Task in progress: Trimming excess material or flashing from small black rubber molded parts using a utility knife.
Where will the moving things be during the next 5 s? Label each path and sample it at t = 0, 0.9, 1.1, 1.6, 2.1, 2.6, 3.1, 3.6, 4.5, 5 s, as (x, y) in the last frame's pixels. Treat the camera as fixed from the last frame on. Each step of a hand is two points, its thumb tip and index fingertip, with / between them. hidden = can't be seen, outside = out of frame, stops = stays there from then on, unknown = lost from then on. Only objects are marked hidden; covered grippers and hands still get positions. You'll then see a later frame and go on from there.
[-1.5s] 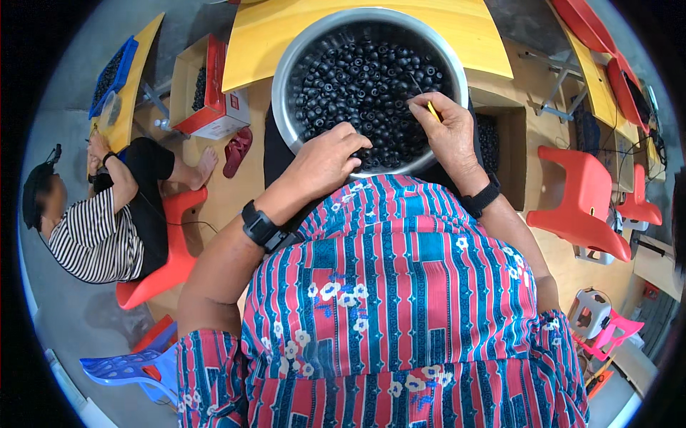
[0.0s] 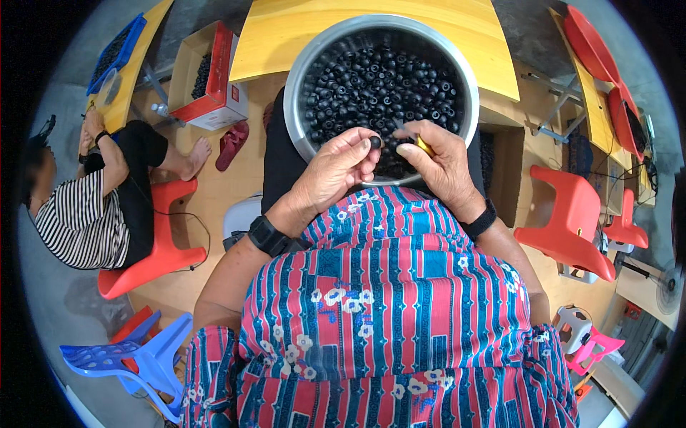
yellow utility knife: (416, 140) (387, 151) (400, 119) (398, 147) (390, 156) (440, 123) (433, 126) (431, 128) (414, 139) (387, 148)
left hand: (368, 141)/(380, 143) (368, 143)/(382, 142) (370, 143)/(384, 148) (366, 136)/(382, 137) (364, 142)/(378, 135) (358, 133)/(371, 138) (365, 177)/(372, 162) (371, 146)/(372, 144) (371, 137)/(384, 141) (370, 138)/(382, 141)
right hand: (397, 152)/(400, 135) (388, 159)/(398, 152) (403, 135)/(410, 139) (386, 159)/(381, 131) (388, 165)/(377, 133) (419, 124)/(425, 103) (413, 127)/(416, 107) (407, 133)/(410, 111) (396, 146)/(396, 129) (390, 157)/(399, 150)

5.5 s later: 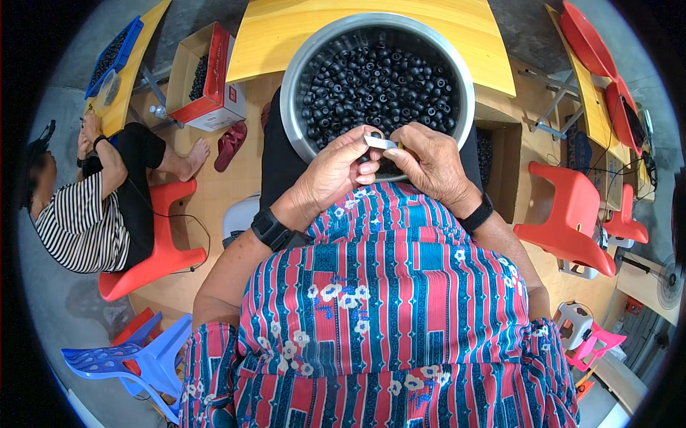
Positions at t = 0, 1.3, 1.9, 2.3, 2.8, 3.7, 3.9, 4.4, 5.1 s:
yellow utility knife: (385, 144) (384, 150) (384, 148) (394, 123) (396, 144) (397, 144) (397, 145) (445, 119) (426, 132)
left hand: (368, 135)/(381, 138) (369, 137)/(381, 138) (369, 139)/(383, 141) (369, 138)/(383, 143) (374, 137)/(385, 138) (371, 136)/(379, 138) (371, 135)/(377, 137) (358, 158)/(367, 156) (369, 145)/(374, 139)
right hand: (389, 152)/(398, 145) (387, 158)/(397, 148) (389, 157)/(398, 148) (396, 142)/(403, 135) (389, 148)/(382, 125) (393, 149)/(386, 124) (395, 148)/(389, 126) (424, 118)/(426, 112) (401, 138)/(402, 123)

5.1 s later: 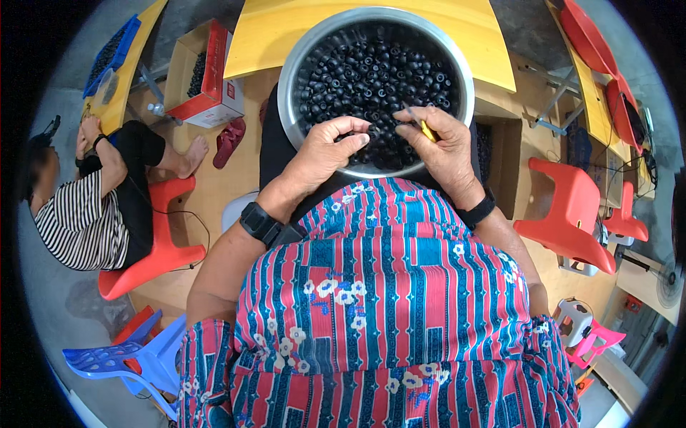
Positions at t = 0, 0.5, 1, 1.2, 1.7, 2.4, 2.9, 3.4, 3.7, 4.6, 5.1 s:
yellow utility knife: (423, 126) (402, 136) (400, 137) (398, 139) (395, 150) (389, 143) (387, 141) (383, 142) (381, 141) (396, 131) (389, 145)
black rubber part: (373, 132) (388, 140) (382, 138) (381, 139) (377, 132) (378, 133) (377, 133) (374, 134) (373, 133) (376, 133) (377, 128)
left hand: (366, 140)/(371, 134) (373, 139)/(383, 140) (372, 140)/(385, 139) (371, 139)/(384, 139) (368, 133)/(378, 131) stops
right hand: (399, 132)/(399, 117) (384, 147)/(381, 128) (384, 148)/(383, 129) (384, 148)/(382, 130) (392, 146)/(385, 131) (385, 153)/(394, 136) (384, 152)/(394, 137) (381, 153)/(394, 138) (380, 152)/(392, 140) (382, 143)/(381, 120) (390, 144)/(383, 123)

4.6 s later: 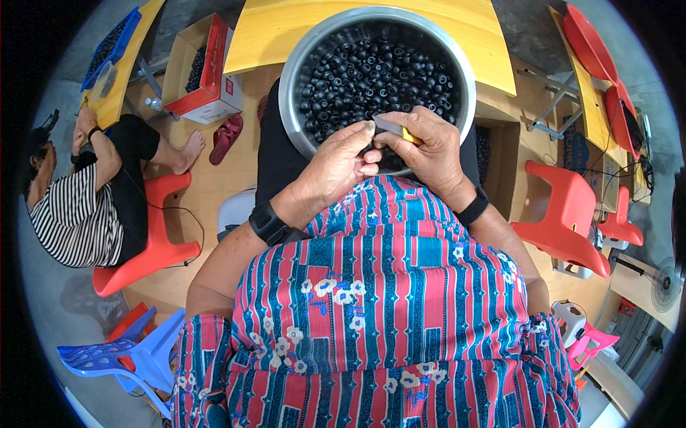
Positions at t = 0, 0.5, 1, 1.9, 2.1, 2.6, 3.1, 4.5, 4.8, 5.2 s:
yellow utility knife: (399, 131) (392, 144) (394, 151) (389, 131) (407, 131) (465, 112) (454, 116) (414, 133) stops
black rubber part: (378, 132) (380, 127) (375, 125) (381, 137) (380, 132) (351, 123) hidden hidden hidden hidden
left hand: (368, 125)/(384, 129) (371, 127)/(380, 130) (365, 120)/(381, 127) (372, 130)/(387, 133) (369, 127)/(386, 130) (342, 115)/(362, 109) (380, 165)/(390, 151) (381, 125)/(392, 132) (382, 134)/(397, 132) (378, 131)/(394, 128)
right hand: (384, 141)/(384, 119) (392, 143)/(387, 122) (386, 156)/(394, 139) (392, 138)/(401, 130) (386, 144)/(390, 115) (438, 104)/(437, 100) (430, 109)/(428, 106) (386, 143)/(387, 121) stops

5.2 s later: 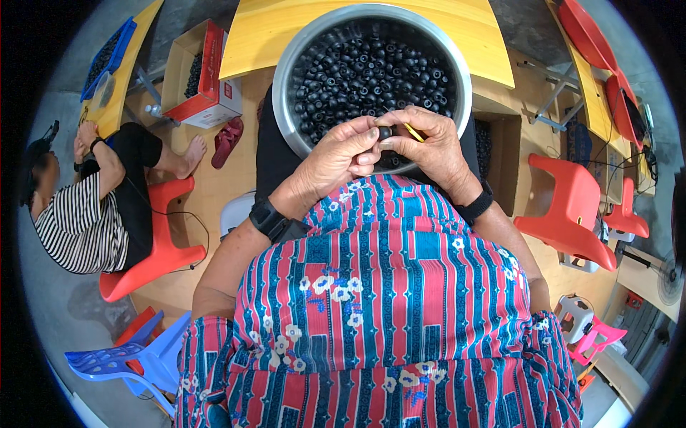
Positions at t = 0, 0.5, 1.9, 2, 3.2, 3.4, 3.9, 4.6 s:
yellow utility knife: (411, 131) (386, 139) (402, 127) (399, 128) (389, 148) (386, 139) (386, 137) (406, 106)
black rubber part: (385, 133) (371, 127) (375, 129) (376, 128) (374, 122) (379, 126) (378, 129) (371, 128)
left hand: (373, 129)/(390, 126) (361, 127)/(373, 124) (363, 124)/(377, 126) (364, 124)/(377, 127) (364, 121)/(378, 119) (369, 128)/(380, 121) (370, 133)/(380, 126) (358, 121)/(376, 128)
right hand: (386, 143)/(380, 122) (383, 152)/(392, 137) (386, 138)/(387, 118) (383, 140)/(384, 118) (386, 150)/(392, 136) (381, 152)/(395, 132) (383, 149)/(397, 131) (403, 118)/(405, 118)

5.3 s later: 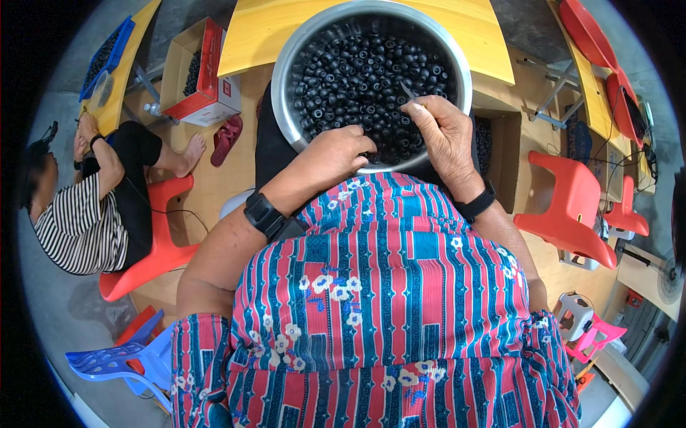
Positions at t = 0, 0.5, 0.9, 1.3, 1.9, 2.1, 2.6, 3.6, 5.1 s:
yellow utility knife: (411, 96) (408, 99) (408, 108) (399, 130) (413, 126) (414, 127) (402, 129) (403, 126) (396, 100)
left hand: (366, 163)/(371, 152) (372, 167)/(373, 153) (373, 138)/(376, 134) (367, 128)/(373, 128) (371, 125)/(385, 119) (372, 128)/(383, 123) (369, 122)/(383, 126) (372, 125)/(384, 131) (366, 125)/(378, 129)
right hand: (410, 108)/(411, 111) (407, 111)/(409, 113) (402, 117)/(403, 114) (386, 142)/(384, 122) (389, 134)/(387, 116) (387, 134)/(387, 117) (382, 139)/(381, 117) (382, 140)/(386, 120) (402, 114)/(404, 115)

